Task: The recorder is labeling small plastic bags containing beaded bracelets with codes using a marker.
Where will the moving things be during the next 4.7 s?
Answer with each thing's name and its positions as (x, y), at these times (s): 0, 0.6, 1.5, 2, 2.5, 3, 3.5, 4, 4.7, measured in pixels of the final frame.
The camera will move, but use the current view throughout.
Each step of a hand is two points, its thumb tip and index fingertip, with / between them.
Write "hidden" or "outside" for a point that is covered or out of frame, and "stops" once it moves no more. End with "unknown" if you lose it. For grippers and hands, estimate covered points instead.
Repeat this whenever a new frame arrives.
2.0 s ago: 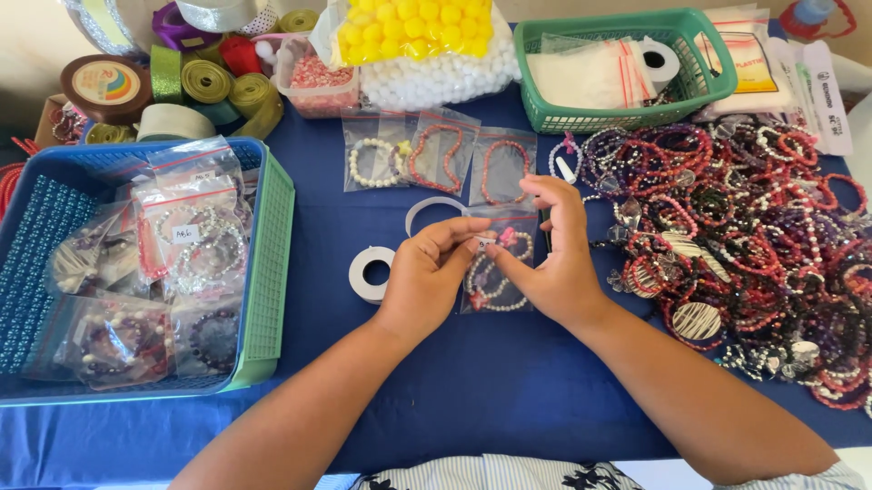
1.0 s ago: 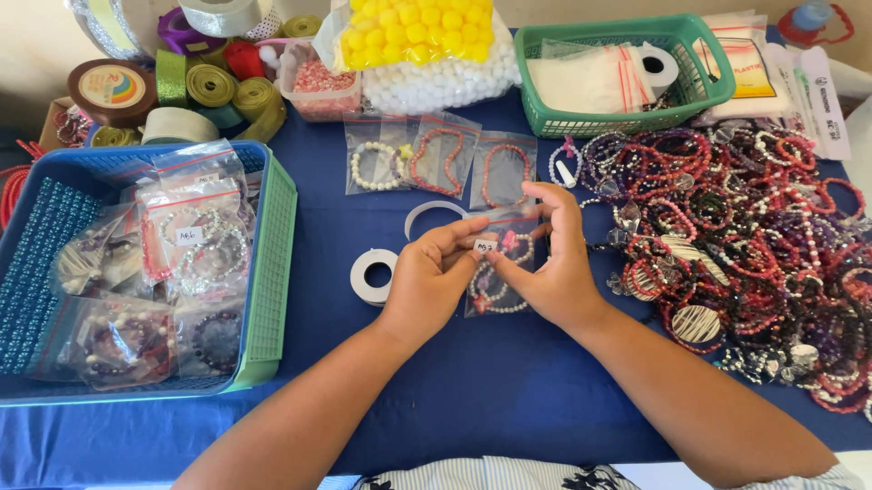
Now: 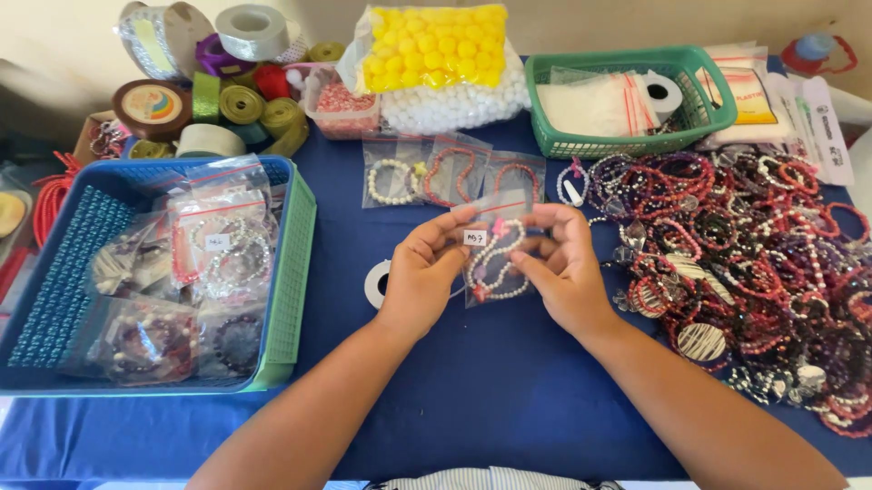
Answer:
bag of white bead bracelets with pink charms: (497, 253) (490, 248) (236, 257) (237, 295) (238, 333) stops
black marker with white cap: (551, 254) (551, 254) (551, 254) (551, 254) (561, 276) (542, 256) (550, 288) (560, 283) (581, 284)
white label roll: (381, 283) (381, 283) (381, 283) (381, 283) (383, 297) (391, 287) (403, 286) stops
left hand: (467, 250)/(476, 210) (475, 271)/(476, 226) (158, 257)/(140, 219) (246, 275)/(234, 239) (471, 317)/(459, 293) (474, 286)/(478, 281) (490, 294)/(494, 292) (488, 291)/(491, 294) (491, 296)/(497, 285)
right hand: (517, 255)/(536, 211) (524, 257)/(517, 241) (257, 264)/(240, 232) (373, 265)/(370, 242) (556, 251)/(551, 243) (562, 258)/(548, 243) (516, 293)/(520, 282) (526, 292)/(534, 282) (540, 287)/(557, 277)

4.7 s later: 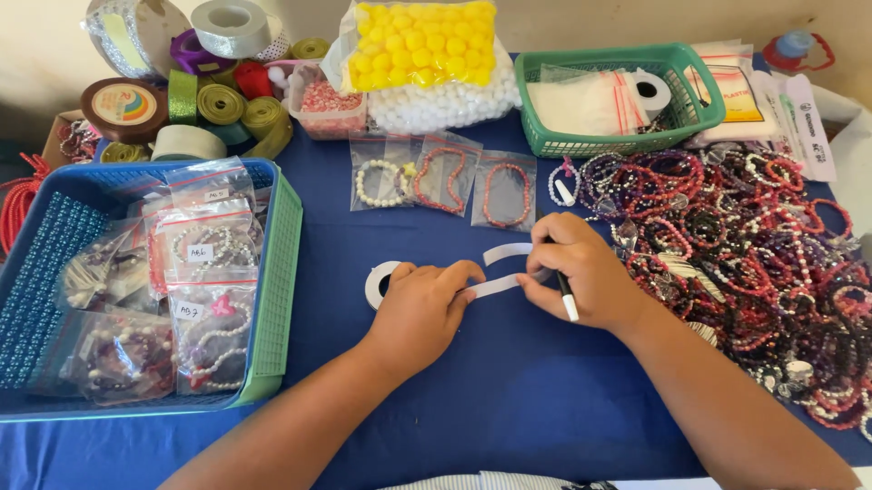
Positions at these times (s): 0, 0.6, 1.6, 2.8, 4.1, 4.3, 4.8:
black marker with white cap: (561, 279) (571, 257) (546, 257) (553, 256) (577, 231) (551, 211) (550, 209)
right hand: (521, 284)/(537, 273) (559, 231)/(520, 234) (486, 261)/(515, 270) (495, 253)/(520, 265) (514, 241)/(539, 250) (537, 236)/(548, 195) (520, 255)/(523, 234)

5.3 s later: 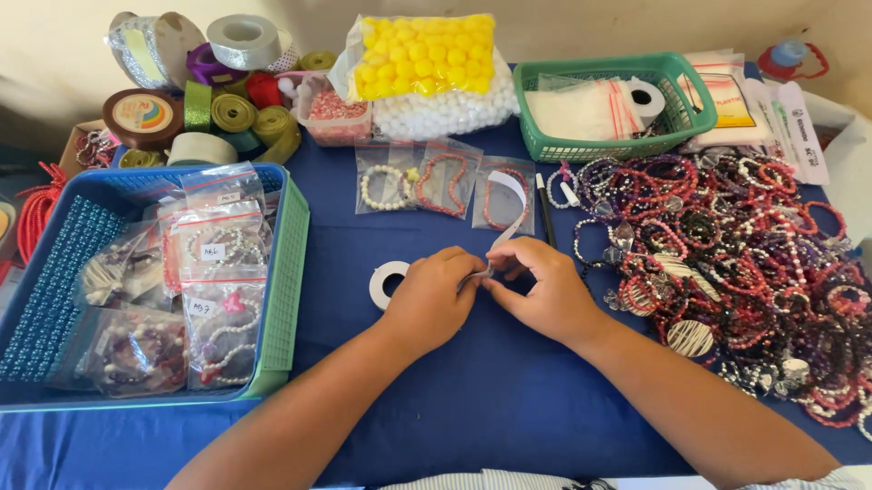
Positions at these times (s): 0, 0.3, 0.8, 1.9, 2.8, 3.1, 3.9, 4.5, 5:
bag with wavy red bead bracelet: (444, 180) (444, 180) (444, 180) (444, 180) (462, 183) (463, 183) (459, 180) (485, 252) (472, 269)
small white code sticker: (482, 272) (485, 271) (485, 271) (494, 264) hidden hidden (484, 175) (497, 233) (480, 256)
left hand: (478, 277)/(483, 269) (475, 274)/(484, 269) (472, 277)/(487, 265) (493, 268)/(491, 250) (444, 177)/(432, 157) (442, 178)/(427, 157) (450, 156)/(444, 147) (475, 234)/(487, 218) (465, 256)/(474, 232)
right hand: (487, 285)/(492, 257) (485, 283)/(493, 255) (495, 274)/(497, 253) (502, 271)/(505, 249) (481, 195)/(490, 156) (482, 202)/(495, 160) (499, 177)/(503, 145) (511, 234)/(516, 195) (496, 262)/(495, 221)

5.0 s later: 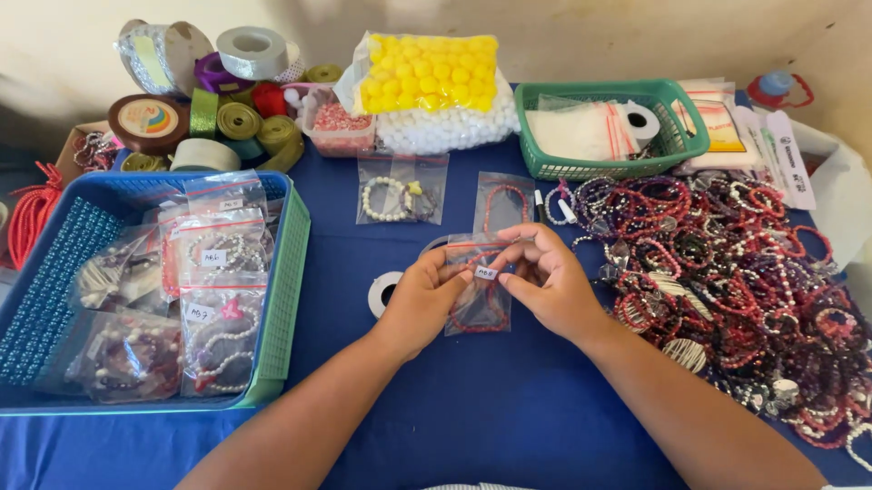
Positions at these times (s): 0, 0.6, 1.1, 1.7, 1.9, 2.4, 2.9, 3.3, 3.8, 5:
bag with wavy red bead bracelet: (477, 286) (477, 286) (475, 285) (481, 285) (481, 285) (481, 285) (478, 283) (483, 282) (487, 275) (344, 228)
small white code sticker: (485, 274) (482, 278) (480, 276) (483, 279) (481, 279) (482, 277) (481, 274) (481, 274) (487, 269) (344, 206)
left hand: (470, 273)/(479, 249) (473, 274)/(477, 251) (472, 272)/(475, 247) (475, 278)/(474, 239) (474, 279)/(471, 237) (472, 276)/(472, 238) (474, 274)/(474, 250) (473, 274)/(472, 252) (478, 279)/(472, 250) (284, 277)/(273, 220)
right hand: (501, 280)/(500, 239) (501, 282)/(490, 249) (504, 282)/(497, 245) (500, 271)/(523, 214) (496, 277)/(524, 214) (495, 278)/(522, 215) (493, 279)/(516, 221) (496, 274)/(509, 222) (503, 265)/(517, 223) (359, 254)/(346, 229)

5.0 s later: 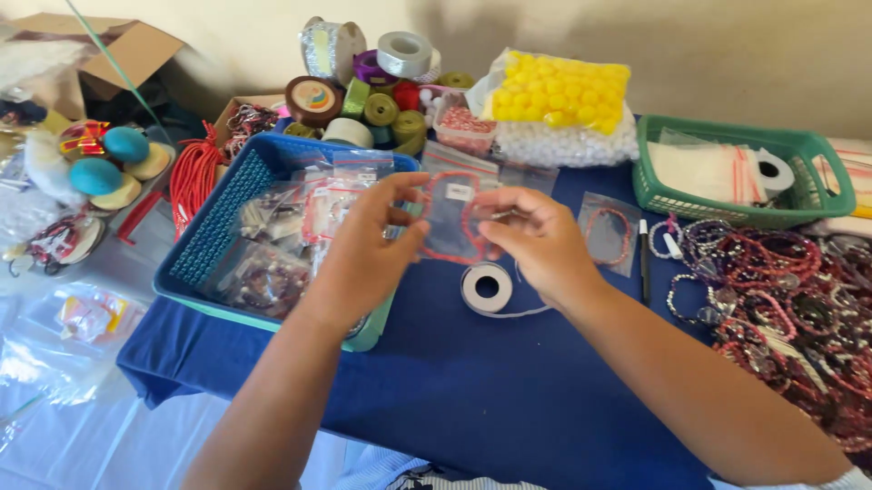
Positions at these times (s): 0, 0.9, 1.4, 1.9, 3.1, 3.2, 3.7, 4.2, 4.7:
bag with wavy red bead bracelet: (456, 211) (336, 220) stops
black marker with white cap: (644, 260) (644, 260) (644, 260) (650, 231) (666, 275) (667, 277) (646, 284) stops
small white code sticker: (459, 192) (341, 205) stops
left hand: (427, 229)/(430, 181) (476, 241)/(472, 209) (569, 307)/(568, 282) (570, 289)/(569, 286) (571, 291)/(573, 285) stops
right hand: (485, 227)/(479, 203) (515, 241)/(510, 218) (636, 270)/(651, 270) (656, 259)/(670, 267) (635, 273)/(655, 251) (640, 263)/(648, 248) (605, 288)/(601, 285) stops

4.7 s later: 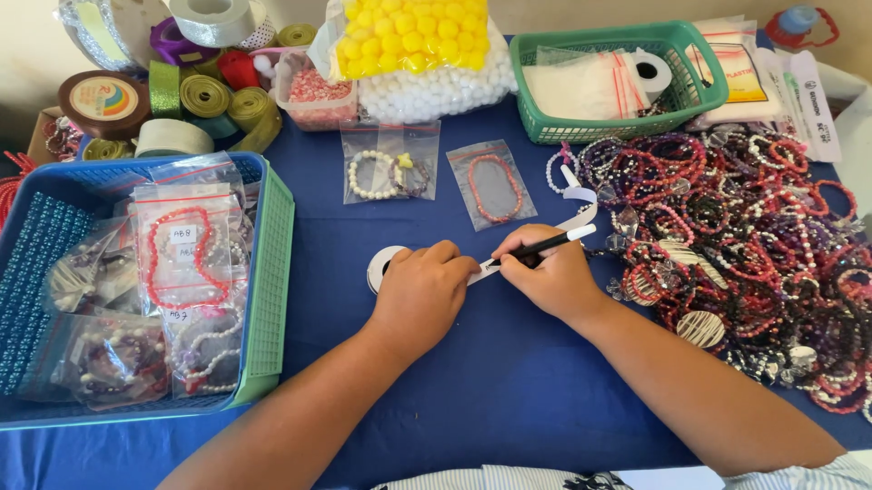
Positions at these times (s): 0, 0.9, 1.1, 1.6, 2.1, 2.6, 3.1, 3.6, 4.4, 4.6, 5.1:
black marker with white cap: (544, 245) (548, 240) (550, 238) (550, 232) (514, 212) (525, 211) stops
left hand: (467, 276)/(474, 274) (467, 276)/(476, 274) (468, 276)/(475, 274) (476, 283)/(472, 274) (482, 280)/(476, 282) (477, 276)/(482, 269) (476, 278)/(489, 266) (475, 278)/(494, 263) (485, 277)/(489, 257) (495, 276)/(497, 258) (485, 267)/(484, 257)
right hand: (504, 260)/(502, 257) (509, 255)/(507, 256) (509, 256)/(509, 258) (546, 210)/(536, 190) (533, 225)/(527, 208) (489, 285)/(498, 256) (489, 279)/(495, 245) (495, 275)/(497, 243) (509, 259)/(517, 228) (502, 264)/(511, 232) (499, 269)/(504, 222)

